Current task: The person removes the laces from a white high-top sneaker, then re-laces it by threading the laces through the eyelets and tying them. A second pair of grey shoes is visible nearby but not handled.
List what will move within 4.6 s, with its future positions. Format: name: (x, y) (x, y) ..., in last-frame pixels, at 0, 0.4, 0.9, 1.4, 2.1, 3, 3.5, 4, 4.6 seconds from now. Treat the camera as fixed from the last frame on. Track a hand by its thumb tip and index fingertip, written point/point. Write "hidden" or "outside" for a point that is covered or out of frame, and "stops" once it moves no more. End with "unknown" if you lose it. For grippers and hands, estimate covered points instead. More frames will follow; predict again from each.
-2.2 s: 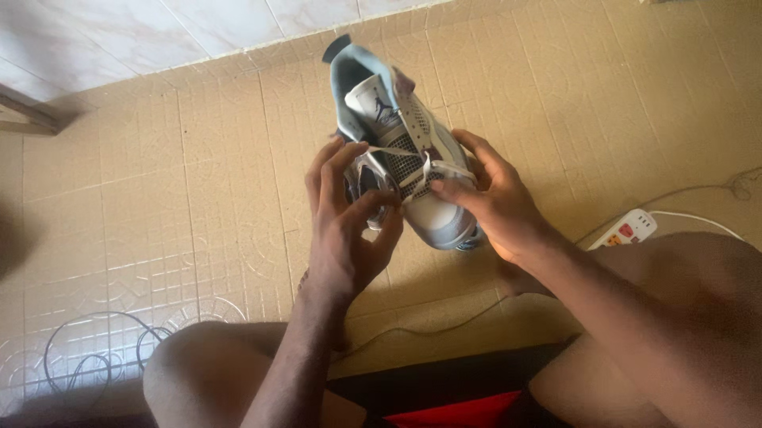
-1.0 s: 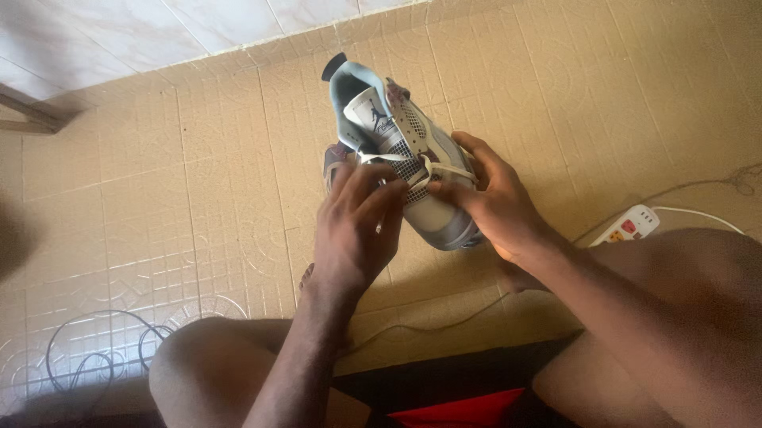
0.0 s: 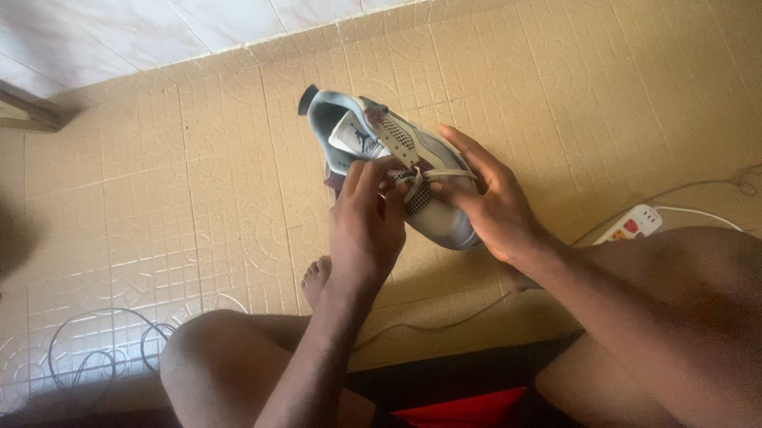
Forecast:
white and grey high-top sneaker: (396, 164) (391, 160) (405, 172) (406, 180) (403, 177) (398, 162) (402, 163) (400, 167) (405, 169)
white shoelace: (417, 177) (418, 176) (424, 175) (429, 181) (427, 184) (423, 181) (433, 173) stops
left hand: (399, 182)/(396, 166) (396, 184)/(397, 165) (409, 188)/(407, 178) (416, 195)/(419, 190) (416, 199)/(411, 184) (401, 186)/(407, 200) (419, 191)/(415, 182) (427, 191)/(424, 184) (418, 190)/(411, 195)
right hand: (436, 186)/(441, 132) (434, 185)/(437, 131) (440, 184)/(439, 166) (438, 193)/(438, 177) (438, 185)/(443, 175) (427, 194)/(431, 171) (446, 179)/(444, 160) stops

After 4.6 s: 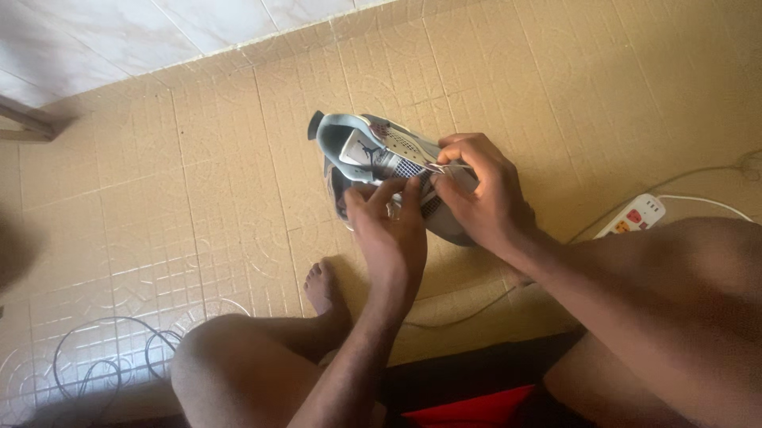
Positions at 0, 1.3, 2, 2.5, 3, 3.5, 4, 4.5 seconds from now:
white and grey high-top sneaker: (402, 166) (408, 151) (416, 154) (403, 157) (415, 169) (419, 175) (408, 163) (427, 172)
white shoelace: (435, 170) (433, 163) (433, 159) (420, 170) (424, 179) (428, 177) (427, 183) (418, 207)
left hand: (416, 187)/(409, 192) (417, 183)/(407, 167) (381, 190)/(381, 201) (419, 193)/(383, 168) (424, 208)/(371, 176) (431, 216)/(382, 175) (415, 198)/(367, 181) (427, 216)/(393, 187)
right hand: (438, 175)/(444, 158) (444, 167)/(452, 151) (454, 158)/(458, 147) (444, 182)/(440, 173) (435, 189)/(428, 178) (444, 192)/(449, 197) (470, 172)/(460, 166) (428, 213)/(414, 206)

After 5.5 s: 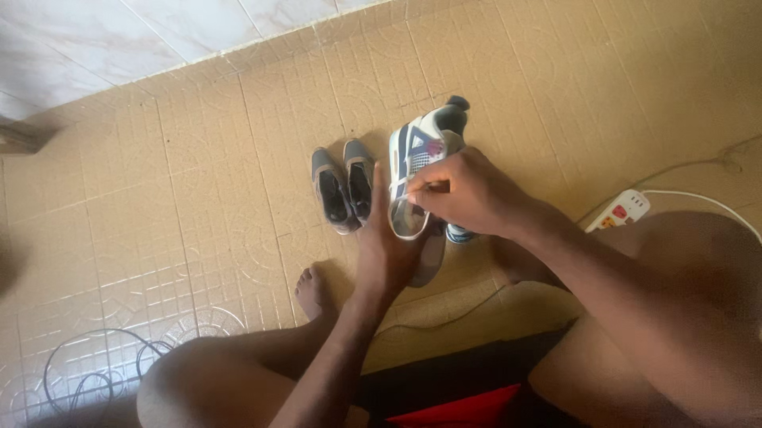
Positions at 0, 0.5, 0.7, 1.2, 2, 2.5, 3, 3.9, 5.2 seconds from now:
white and grey high-top sneaker: (419, 178) (398, 177) (376, 176) (415, 171) (383, 175) (381, 184) (369, 182) (395, 174) (389, 172)
white shoelace: (400, 197) (413, 186) (411, 174) (407, 203) (406, 173) (480, 171) (496, 132) (398, 184) (403, 191)
left hand: (438, 221)/(377, 168) (399, 196)/(379, 166) (374, 197)/(353, 170) (427, 221)/(384, 161) (382, 197)/(351, 171) (401, 213)/(365, 183) (373, 210)/(351, 194) (402, 218)/(368, 184) (395, 210)/(360, 180)
right hand: (416, 200)/(410, 195) (471, 177)/(456, 166) (500, 148)/(501, 146) (409, 196)/(404, 191) (485, 141)/(474, 140) (628, 39)/(620, 56) (539, 64)/(546, 73) (407, 190)/(397, 183) (424, 176)/(419, 175)

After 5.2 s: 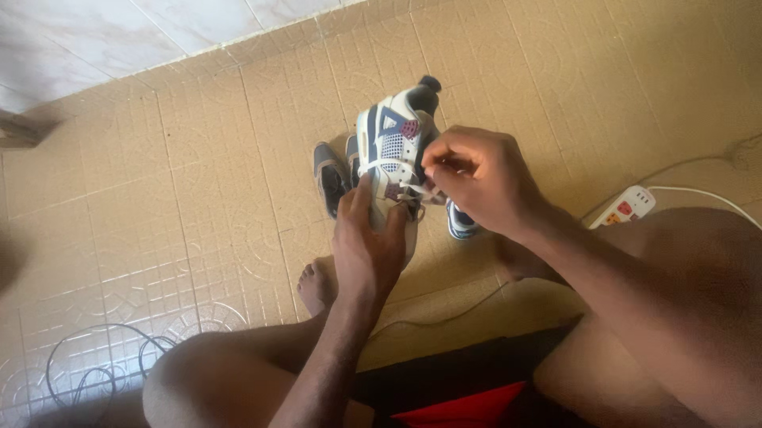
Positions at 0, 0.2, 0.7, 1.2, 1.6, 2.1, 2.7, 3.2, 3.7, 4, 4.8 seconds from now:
right hand: (429, 171)/(423, 170) (427, 187)/(420, 176) (423, 177)/(419, 172) (413, 187)/(414, 193) (420, 190)/(410, 196) (449, 154)/(448, 157) (436, 161)/(428, 156) (433, 174)/(435, 176) (439, 173)/(423, 152) (425, 182)/(421, 171) (419, 186)/(415, 172)

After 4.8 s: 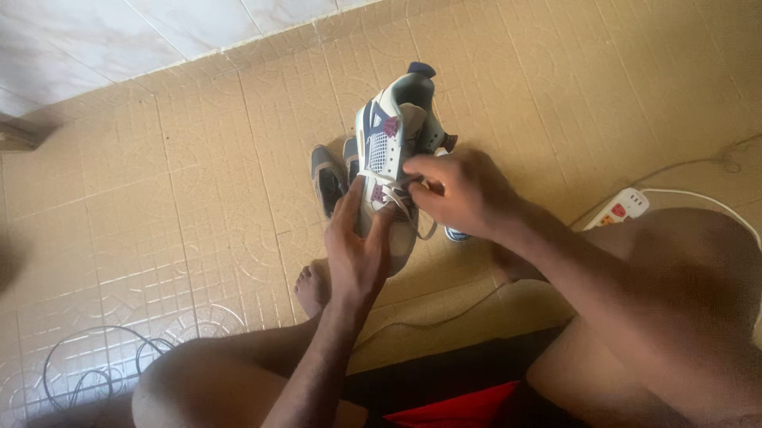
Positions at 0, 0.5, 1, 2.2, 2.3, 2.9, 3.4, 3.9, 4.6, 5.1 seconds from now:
white and grey high-top sneaker: (391, 164) (388, 166) (394, 166) (401, 166) (398, 170) (399, 169) (399, 166) (403, 172) (412, 174) (406, 169)
left hand: (386, 210)/(359, 182) (382, 205)/(358, 180) (383, 214)/(359, 188) (391, 208)/(370, 181) (389, 208)/(365, 183) (396, 212)/(365, 185) (396, 213)/(365, 186) (403, 214)/(373, 186) (410, 218)/(379, 187) (390, 207)/(376, 186)
right hand: (414, 188)/(409, 174) (467, 140)/(456, 120) (415, 175)/(415, 173) (425, 169)/(424, 161) (417, 185)/(417, 180) (409, 200)/(411, 206) (410, 198)/(417, 212) (413, 191)/(420, 198) (432, 187)/(430, 191) (425, 185)/(423, 182)

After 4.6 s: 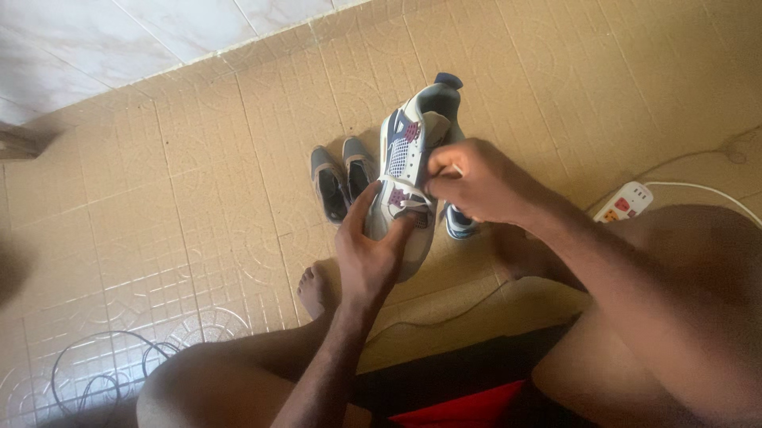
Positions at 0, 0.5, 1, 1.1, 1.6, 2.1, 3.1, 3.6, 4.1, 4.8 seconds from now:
white and grey high-top sneaker: (410, 174) (404, 169) (395, 168) (394, 167) (401, 163) (393, 169) (394, 164) (383, 167) (390, 154) (386, 156)
white shoelace: (410, 189) (403, 186) (390, 184) (389, 185) (400, 185) (394, 180) (399, 186) (390, 184) stops
left hand: (408, 218)/(377, 187) (389, 208)/(374, 187) (385, 208)/(368, 192) (389, 210)/(368, 187) (400, 212)/(362, 170) (385, 207)/(366, 180) (388, 205)/(349, 173) (375, 205)/(361, 178) (382, 208)/(353, 166) (381, 208)/(352, 168)
right hand: (431, 187)/(428, 191) (423, 185)/(421, 183) (410, 202)/(407, 197) (414, 198)/(406, 198) (417, 185)/(413, 178) (456, 143)/(441, 144) (424, 191)/(421, 190) (437, 178)/(430, 175) (428, 183)/(425, 179) (426, 179)/(425, 180)

